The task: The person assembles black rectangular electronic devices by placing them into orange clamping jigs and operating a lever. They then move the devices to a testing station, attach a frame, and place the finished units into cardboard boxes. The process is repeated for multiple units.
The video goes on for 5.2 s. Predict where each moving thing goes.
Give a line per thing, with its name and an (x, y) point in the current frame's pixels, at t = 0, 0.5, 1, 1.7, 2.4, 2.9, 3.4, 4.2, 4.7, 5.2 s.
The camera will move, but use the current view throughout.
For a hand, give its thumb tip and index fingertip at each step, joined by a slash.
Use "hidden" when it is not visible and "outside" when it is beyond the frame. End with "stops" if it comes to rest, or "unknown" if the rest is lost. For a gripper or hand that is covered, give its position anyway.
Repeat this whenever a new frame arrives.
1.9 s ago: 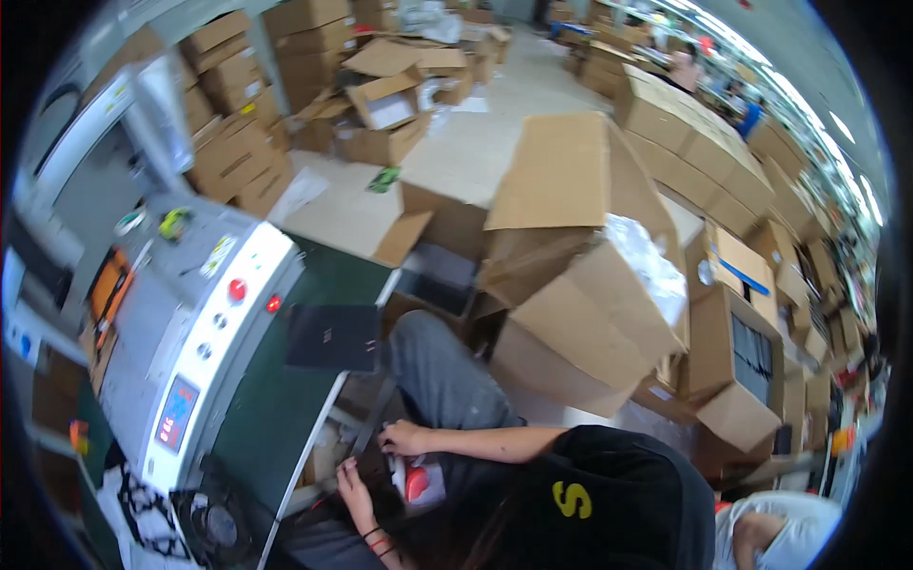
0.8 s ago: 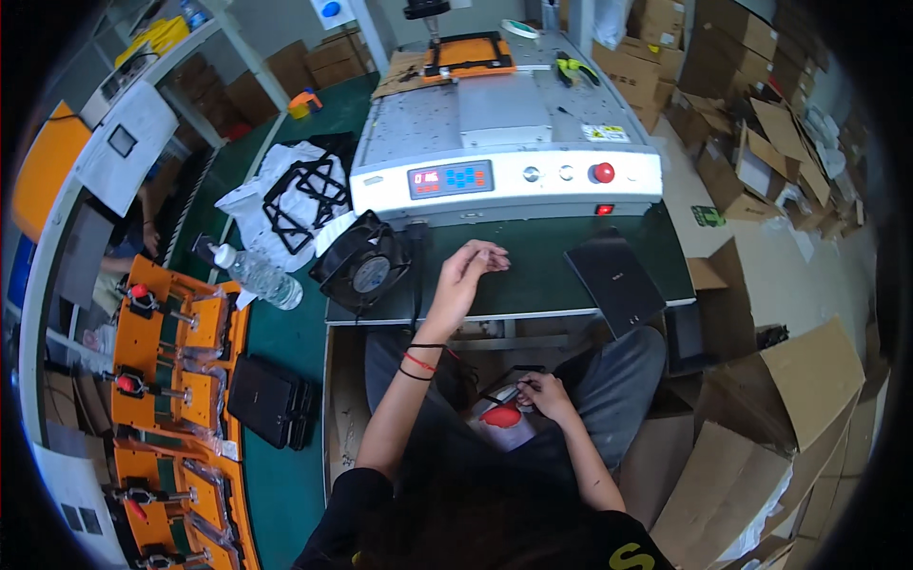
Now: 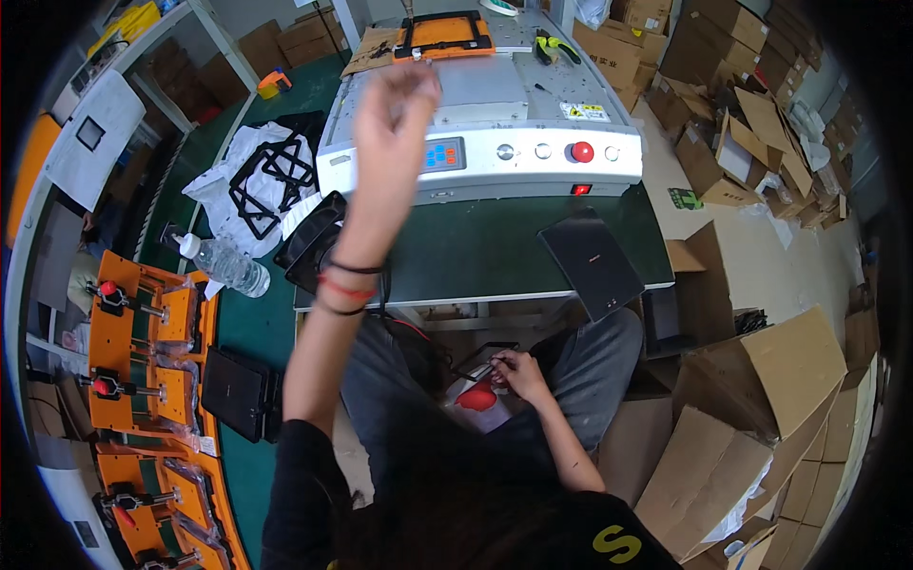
black rectangular plastic frame: (485, 368) (485, 370) (487, 370) (511, 358) (448, 50) (447, 60) stops
black rectangular plastic frame: (444, 33) (444, 33) (444, 33) (446, 38) (313, 333) (362, 296) (335, 285) (471, 288) (483, 370) (431, 415)
left hand: (446, 99)/(431, 81) (653, 494)/(728, 440) outside (476, 32)/(402, 17) (351, 398)/(262, 347) (394, 380)/(295, 318) (276, 372)/(381, 285) (441, 379)/(432, 286) (374, 425)/(452, 390) (377, 427)/(515, 424)
right hand: (497, 362)/(494, 359) (496, 362)/(492, 359) (492, 364)/(489, 362) (517, 374)/(513, 367) (454, 64)/(455, 65) (511, 68)/(522, 57) (622, 182)/(625, 148) (543, 337)/(577, 218) (590, 394)/(475, 283) (577, 316)/(603, 270)

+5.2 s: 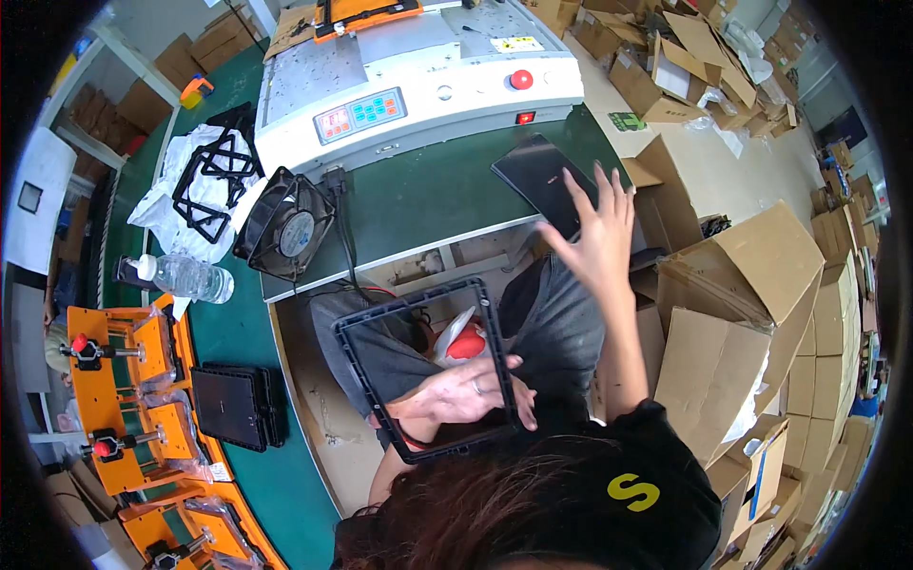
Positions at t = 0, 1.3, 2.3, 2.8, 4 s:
black rectangular plastic frame: (427, 370) (401, 290) (384, 287) (379, 295) (170, 348)
black back panel with logo: (542, 182) (420, 254) (387, 275) (376, 293) (168, 350)
left hand: (377, 398)/(514, 356) (398, 331)/(444, 235) (360, 357)/(409, 228) (368, 292)/(424, 243) (95, 346)/(75, 345)
right hand: (547, 237)/(561, 187) (478, 347)/(468, 251) (439, 358)/(427, 276) (428, 343)/(407, 283) (202, 342)/(189, 333)

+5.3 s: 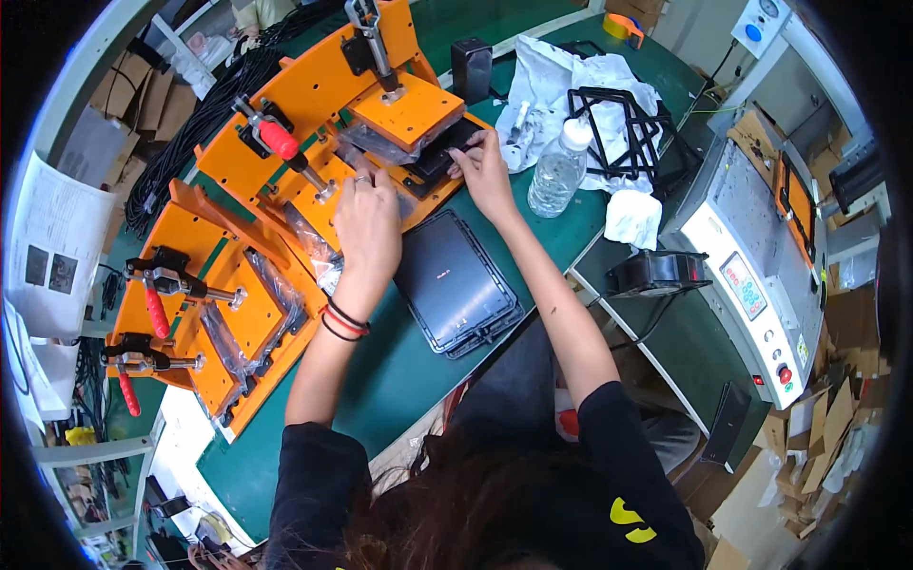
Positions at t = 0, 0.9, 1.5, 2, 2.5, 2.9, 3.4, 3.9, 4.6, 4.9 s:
black rectangular plastic frame: (439, 151) (457, 140) (459, 141) (453, 149) (448, 153) (444, 163) (444, 163) (444, 163) (445, 160) (435, 160)
black back panel with logo: (439, 151) (457, 140) (459, 141) (453, 149) (448, 153) (444, 163) (444, 163) (444, 163) (445, 160) (435, 160)
assembled black rectangular device: hidden hidden (466, 170) (477, 190) (519, 220) (447, 267) (447, 272) (440, 281) stops
left hand: (389, 196)/(384, 178) (428, 180)/(429, 172) (429, 184)/(427, 175) (422, 189)/(425, 177) (408, 198)/(406, 178) (368, 196)/(405, 200) (326, 218)/(412, 213) (371, 212)/(377, 199) (347, 161)/(347, 156) (339, 180)/(345, 170)
right hand: (455, 151)/(466, 147) (455, 160)/(473, 147) (469, 176)/(475, 174) (489, 202)/(496, 206) (554, 276)/(560, 276) (483, 334)/(491, 328) (491, 337)/(479, 318) (493, 265)/(494, 249) (462, 169)/(461, 177) (449, 167)/(453, 175)

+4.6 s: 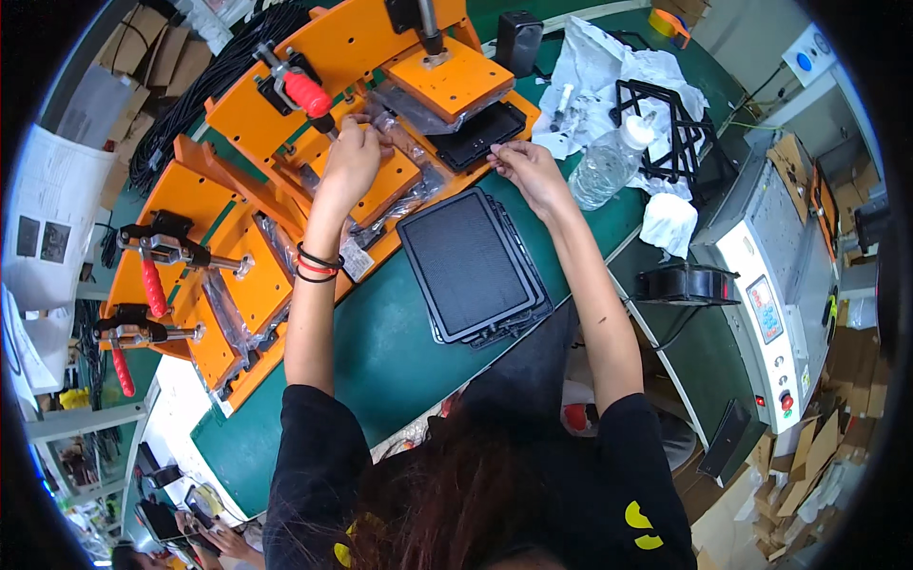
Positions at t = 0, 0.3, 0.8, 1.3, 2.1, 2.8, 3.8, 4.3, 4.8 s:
black rectangular plastic frame: (478, 134) (466, 133) (458, 142) (459, 138) (468, 136) (460, 136) stops
black back panel with logo: (478, 134) (466, 133) (455, 142) (458, 137) (472, 135) (464, 136) (476, 129) (483, 136) hidden
left hand: (368, 126)/(368, 121) (359, 147)/(365, 136) (386, 105)/(397, 108) (393, 98)/(398, 102) (403, 109)/(407, 118) outside (435, 135)/(425, 127) outside outside
right hand: (493, 145)/(491, 153) (479, 141)/(481, 150) (480, 141)/(481, 152) (487, 143)/(494, 151) (482, 134)/(485, 145) (482, 135)/(484, 152) (476, 142)/(486, 145) (511, 246)/(511, 242) (565, 347)/(567, 337)

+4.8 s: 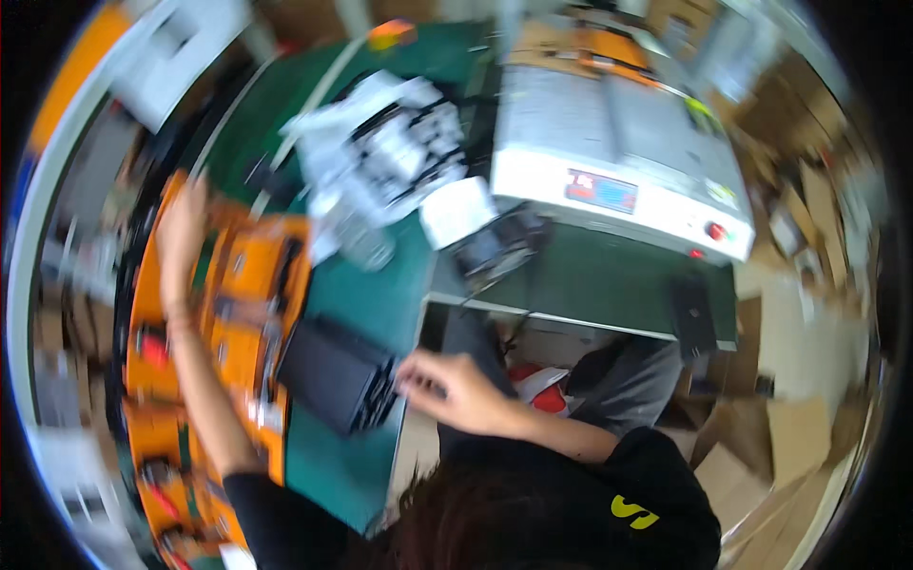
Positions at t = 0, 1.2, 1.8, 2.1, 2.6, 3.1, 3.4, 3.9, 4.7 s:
black rectangular plastic frame: (616, 50) (616, 50) (616, 50) (616, 50) (616, 50) (616, 50) (616, 50) (598, 63) (537, 309)
black rectangular plastic frame: hidden hidden (743, 491) (811, 487) (596, 393) (626, 413) (691, 373) (755, 352) (626, 99)
red-handled clamp lever: (185, 207) hidden hidden hidden (177, 239) stops
left hand: (190, 204)/(188, 176) (688, 349)/(685, 331) (685, 360)/(678, 343) (690, 446)/(696, 415) (516, 385)/(520, 363) (565, 344)/(565, 308) (605, 64)/(557, 57) (624, 77)/(559, 42) (379, 376)/(518, 242)
right hand: (398, 394)/(400, 384) (694, 430)/(694, 430) (755, 478)/(760, 468) (814, 511)/(825, 497) (635, 432)/(658, 383) (656, 432)/(652, 419) (698, 408)/(699, 404) (739, 409)/(738, 408) (631, 124)/(628, 121)

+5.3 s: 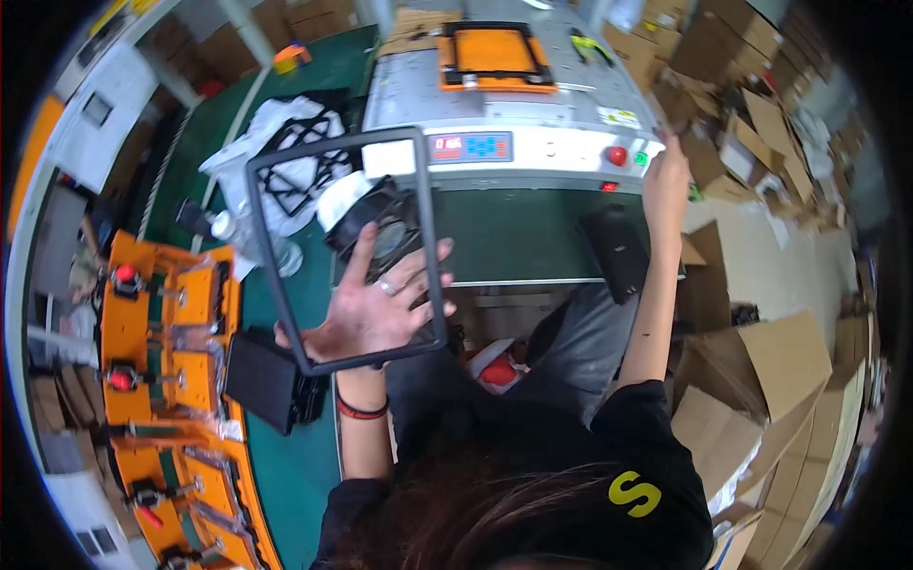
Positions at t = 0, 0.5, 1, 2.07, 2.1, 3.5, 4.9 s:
black rectangular plastic frame: (348, 249) (485, 227) (544, 343) (492, 305) (491, 301) (501, 311) (259, 328)
black back panel with logo: (616, 252) (616, 252) (616, 252) (631, 248) (602, 264) (504, 310) (252, 333)
left hand: (273, 329)/(374, 217) (423, 297)/(494, 206) (449, 365)/(522, 351) (455, 339)/(530, 280) (457, 339)/(528, 276) (464, 357)/(539, 283) (127, 355)/(107, 363)
right hand: (657, 154)/(656, 125) (644, 190)/(664, 156) (634, 310)/(531, 239) (648, 313)/(642, 263) (624, 338)/(623, 277) (511, 372)/(507, 329) (301, 350)/(289, 342)

